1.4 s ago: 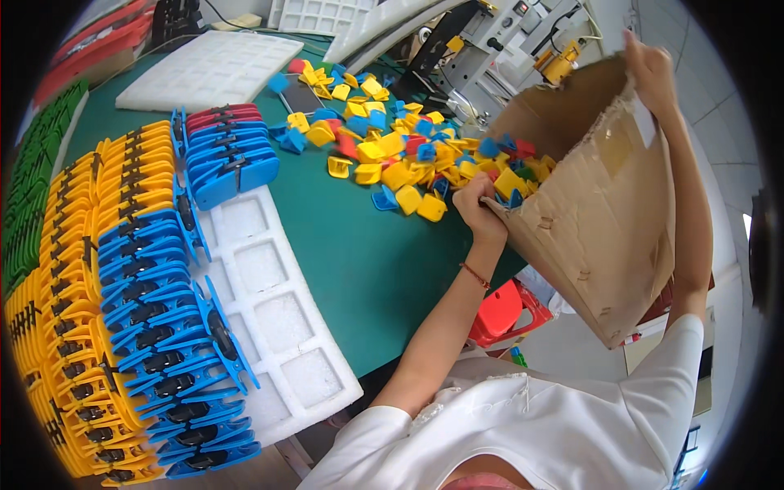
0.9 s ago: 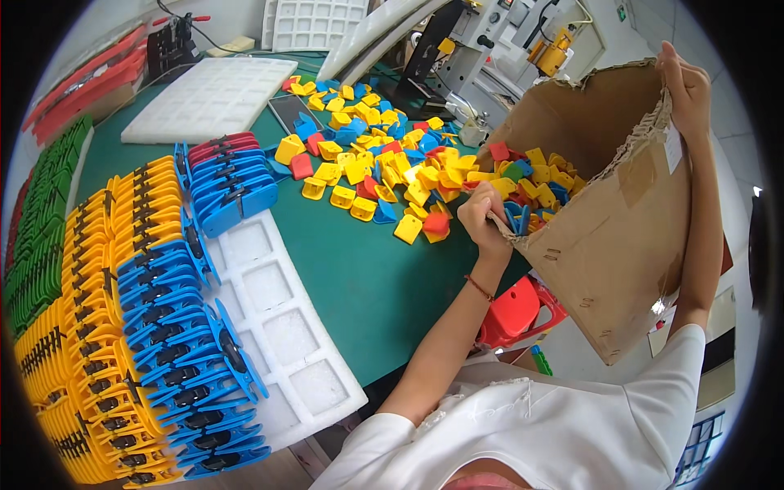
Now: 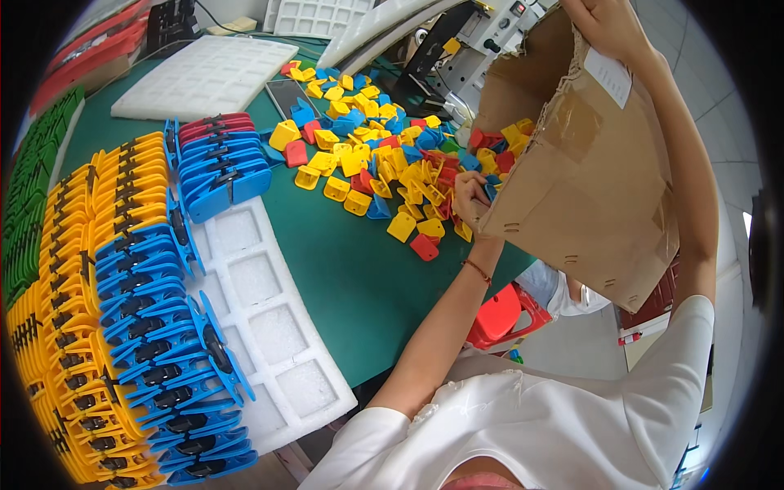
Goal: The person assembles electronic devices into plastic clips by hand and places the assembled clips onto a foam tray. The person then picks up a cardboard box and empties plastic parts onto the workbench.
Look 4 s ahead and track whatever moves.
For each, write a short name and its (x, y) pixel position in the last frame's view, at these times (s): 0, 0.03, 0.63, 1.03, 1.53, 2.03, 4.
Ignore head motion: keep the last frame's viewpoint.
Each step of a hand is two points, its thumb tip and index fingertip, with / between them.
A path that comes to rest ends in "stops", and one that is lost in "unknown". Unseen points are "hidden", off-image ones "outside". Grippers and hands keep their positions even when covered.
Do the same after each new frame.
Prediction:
large torn cardboard box: (576, 165) (574, 165) (550, 150) (546, 151) (574, 184) (650, 247) hidden
heap of yellow, blue and red plastic parts: (398, 157) (396, 157) (393, 151) (383, 150) (381, 158) (398, 155) (398, 155)
left hand: (481, 185)/(475, 189) (473, 184)/(470, 184) (447, 176)/(469, 166) (447, 179)/(466, 161) (465, 177)/(475, 162) (581, 212)/(577, 182) (545, 342)/(547, 324)
right hand: outside/(597, 19) outside/(595, 17) outside outside (643, 44)/(654, 78) (734, 263)/(725, 273) (564, 409)/(560, 413)

